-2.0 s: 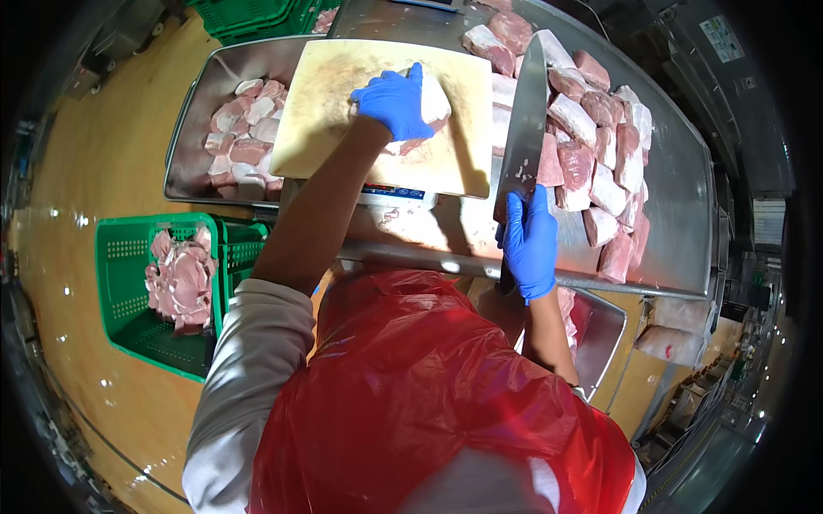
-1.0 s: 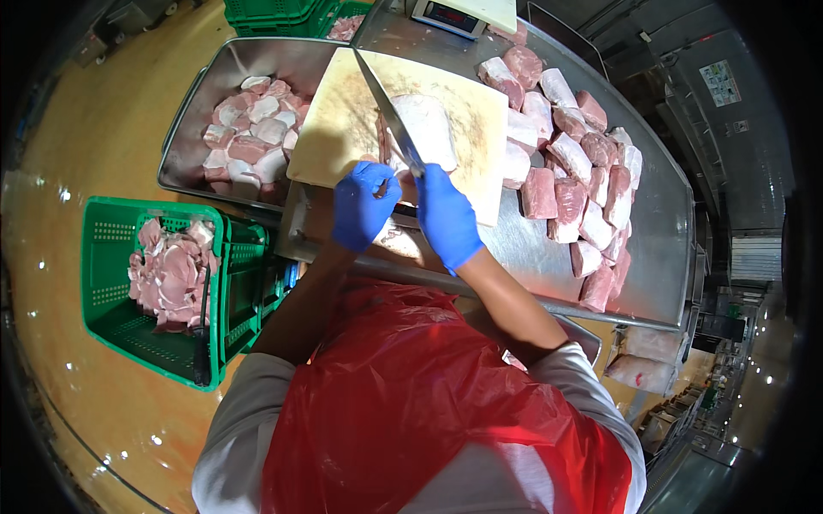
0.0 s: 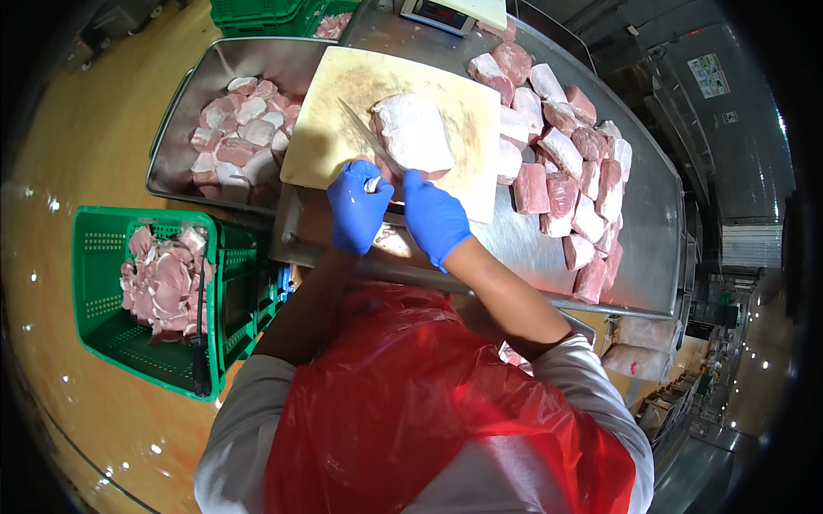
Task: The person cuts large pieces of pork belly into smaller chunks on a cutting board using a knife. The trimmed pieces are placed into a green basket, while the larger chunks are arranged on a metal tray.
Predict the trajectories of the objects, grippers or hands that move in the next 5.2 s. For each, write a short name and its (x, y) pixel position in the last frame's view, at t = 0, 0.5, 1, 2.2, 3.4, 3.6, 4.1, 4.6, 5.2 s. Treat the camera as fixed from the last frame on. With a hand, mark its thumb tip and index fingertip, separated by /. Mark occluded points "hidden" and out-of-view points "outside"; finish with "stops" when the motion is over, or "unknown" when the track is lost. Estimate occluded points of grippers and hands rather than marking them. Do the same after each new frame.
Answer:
large black-handled knife: (379, 148) (530, 201) (545, 173) (556, 373) (575, 233) (566, 241) (486, 127) (382, 124) (464, 210)
thick fat-capped pork chunk: (531, 189) hidden hidden (502, 195) (403, 134) (403, 134) (407, 133) (397, 129) (397, 129)
thin pork trimming: (375, 182) (165, 254) hidden hidden hidden hidden hidden hidden hidden
left hand: (381, 181)/(375, 180) (160, 261)/(150, 262) (447, 150)/(427, 101) (521, 214)/(526, 172) (306, 148)/(319, 131) (201, 155)/(204, 140) (365, 111)/(371, 102) (364, 163)/(358, 154) (337, 177)/(337, 177)
right hand: (414, 199)/(415, 186) (528, 259)/(537, 249) (529, 209)/(530, 204) (543, 377)/(538, 378) (565, 250)/(556, 242) (557, 252)/(550, 244) (477, 137)/(474, 126) (408, 166)/(413, 160) (523, 242)/(510, 228)

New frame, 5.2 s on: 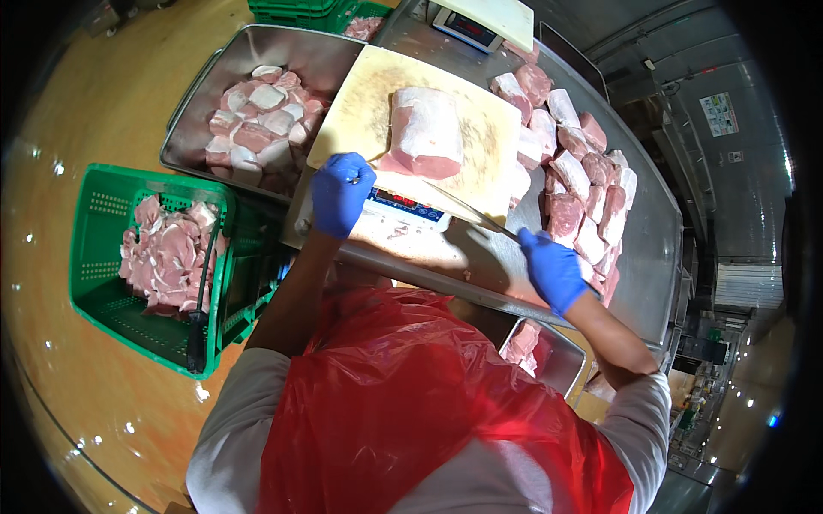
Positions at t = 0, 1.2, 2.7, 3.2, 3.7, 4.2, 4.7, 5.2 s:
large black-handled knife: (478, 215) (544, 188) (476, 185) (400, 134) (422, 144) (452, 200) (528, 173) (521, 214)
thick fat-capped pork chunk: (426, 131) (426, 131) (432, 121) (432, 123) (432, 123) (432, 123) (432, 123) (455, 138)
small pink pork slice: hidden hidden hidden (404, 157) (393, 163) (353, 155) hidden hidden
left hand: (362, 167)/(362, 166) (389, 140)/(356, 107) (417, 159)/(409, 152) (407, 162)/(397, 163) (384, 173)/(373, 175) (330, 167)/(323, 170) (371, 133)/(357, 93) (410, 166)/(439, 162)
right hand: (531, 251)/(521, 236) (517, 225)/(528, 207) (502, 233)/(504, 217) (443, 184)/(438, 166) (461, 212)/(458, 183) (489, 248)/(485, 227) (508, 230)/(519, 215) (511, 256)/(518, 247)

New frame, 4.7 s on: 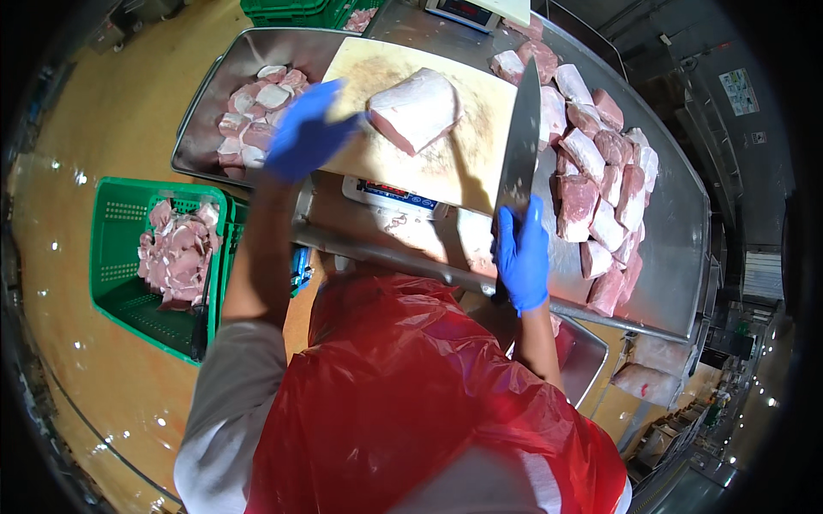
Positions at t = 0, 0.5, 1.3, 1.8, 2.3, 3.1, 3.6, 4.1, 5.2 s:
large black-handled knife: (521, 154) (520, 200) (422, 172) (422, 119) (456, 196) (541, 150) (476, 165) (390, 129) (492, 223)
thick fat-capped pork chunk: (414, 111) (435, 122) (415, 123) (415, 123) (415, 123) (440, 126) (423, 130) stops
left hand: (351, 125)/(335, 87) (395, 155)/(425, 149) (392, 164)/(390, 162) (398, 155)/(388, 152) (367, 163)/(360, 168) (454, 142)/(436, 89) (390, 149)/(384, 145) (373, 157)/(370, 154) (284, 189)/(278, 181)
right hand: (501, 217)/(514, 201) (510, 245)/(518, 235) (453, 214)/(456, 200) (451, 187)/(454, 170) (501, 245)/(497, 228) (515, 204)/(527, 194) (478, 222)/(486, 213) (422, 187)/(424, 172) (525, 257)/(526, 244)

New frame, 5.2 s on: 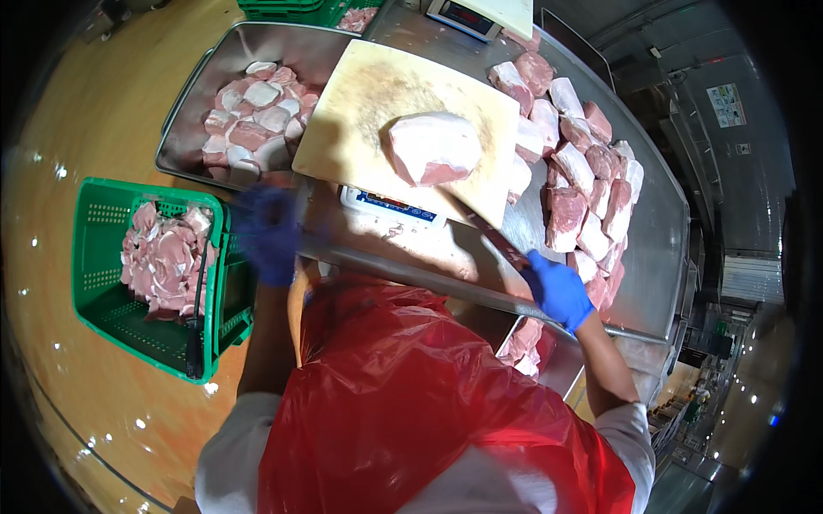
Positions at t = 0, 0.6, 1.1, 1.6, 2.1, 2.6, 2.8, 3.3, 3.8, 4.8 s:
large black-handled knife: (491, 236) (468, 67) (570, 307) (551, 349) (572, 289) (556, 216) (532, 193) (485, 143) (397, 145) (512, 222)
thick fat-capped pork chunk: (433, 148) (387, 71) hidden hidden hidden hidden hidden hidden hidden hidden
long fat-capped pork chunk: (518, 176) (518, 176) (509, 173) (522, 196) (466, 67) (437, 135) stops
thin pork trimming: hidden hidden hidden hidden hidden hidden hidden hidden (411, 181) (312, 188)
left hand: (283, 200)/(277, 191) (253, 136)/(250, 122) (498, 190)/(536, 164) (534, 203)/(550, 176) (515, 43)/(511, 48) (410, 148)/(435, 127) (374, 181)/(375, 168) (372, 171)/(371, 160) (407, 187)/(403, 188) (303, 194)/(298, 191)
right hand: (523, 270)/(523, 258) (465, 81)/(457, 65) (552, 320)/(550, 311) (536, 357)/(534, 351) (556, 300)/(555, 291) (537, 241)/(532, 236) (519, 227)/(517, 227) (492, 195)/(498, 193) (437, 191)/(444, 181) (547, 247)/(545, 236)

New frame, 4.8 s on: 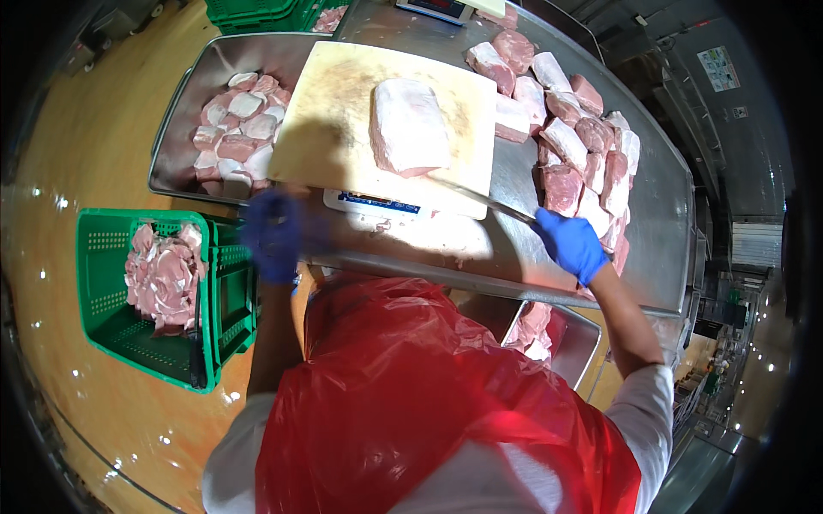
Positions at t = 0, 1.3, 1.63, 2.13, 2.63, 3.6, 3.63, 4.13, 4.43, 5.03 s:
large black-handled knife: (499, 207) (436, 142) (368, 113) (446, 220) (419, 210) (581, 245) (582, 267) (560, 363) (557, 370) (569, 277)
long fat-capped pork chunk: (410, 126) (399, 130) (409, 125) (409, 125) (409, 125) (308, 63) (292, 58) hidden hidden hidden
large red pork chunk: (561, 190) (561, 190) (561, 190) (561, 190) (561, 190) (561, 190) (561, 190) (550, 195) (546, 223) (520, 149)
left hand: (282, 200)/(277, 198) (365, 155)/(366, 139) (366, 152)/(363, 152) (332, 177)/(328, 180) (326, 170)/(322, 173) (310, 85)/(276, 55) (288, 79)/(252, 54) (557, 185)/(552, 159) (544, 219)/(544, 193) (515, 105)/(521, 95)
right hand: (538, 229)/(535, 218) (432, 187)/(440, 182) (388, 176)/(393, 163) (483, 281)/(483, 264) (454, 256)/(456, 242) (565, 280)/(569, 277) (568, 294)/(572, 290) (544, 371)/(542, 370) (543, 377)/(541, 374) (555, 292)/(552, 288)

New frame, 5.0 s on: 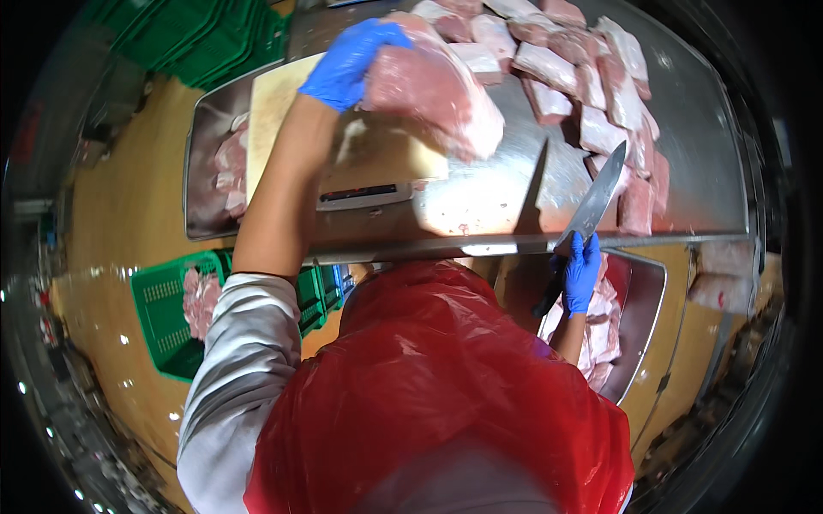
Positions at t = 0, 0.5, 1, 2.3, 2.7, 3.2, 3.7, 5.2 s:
large black-handled knife: (589, 212) (534, 135) (283, 128) (361, 187) (282, 157) (370, 203) (400, 89) (423, 176)
large red pork chunk: (431, 90) (320, 126) (318, 120) (321, 126) (321, 126) (321, 126) (322, 128) (345, 122)
thick lean pork slice: hidden hidden (285, 158) (277, 193) (283, 213) (199, 272) hidden hidden
left hand: (402, 50)/(410, 37) (240, 196)/(237, 191) (313, 175)/(296, 164) (256, 185)/(255, 182) (276, 215)/(274, 207) (175, 286)/(175, 266) (318, 131)/(273, 99) (337, 181)/(329, 177)
right hand: (577, 234)/(574, 230) (528, 175)/(528, 175) (321, 165)/(327, 154) (416, 219)/(410, 201) (328, 205)/(330, 188) (422, 246)/(421, 229) (401, 156)/(416, 137) (488, 197)/(476, 184)

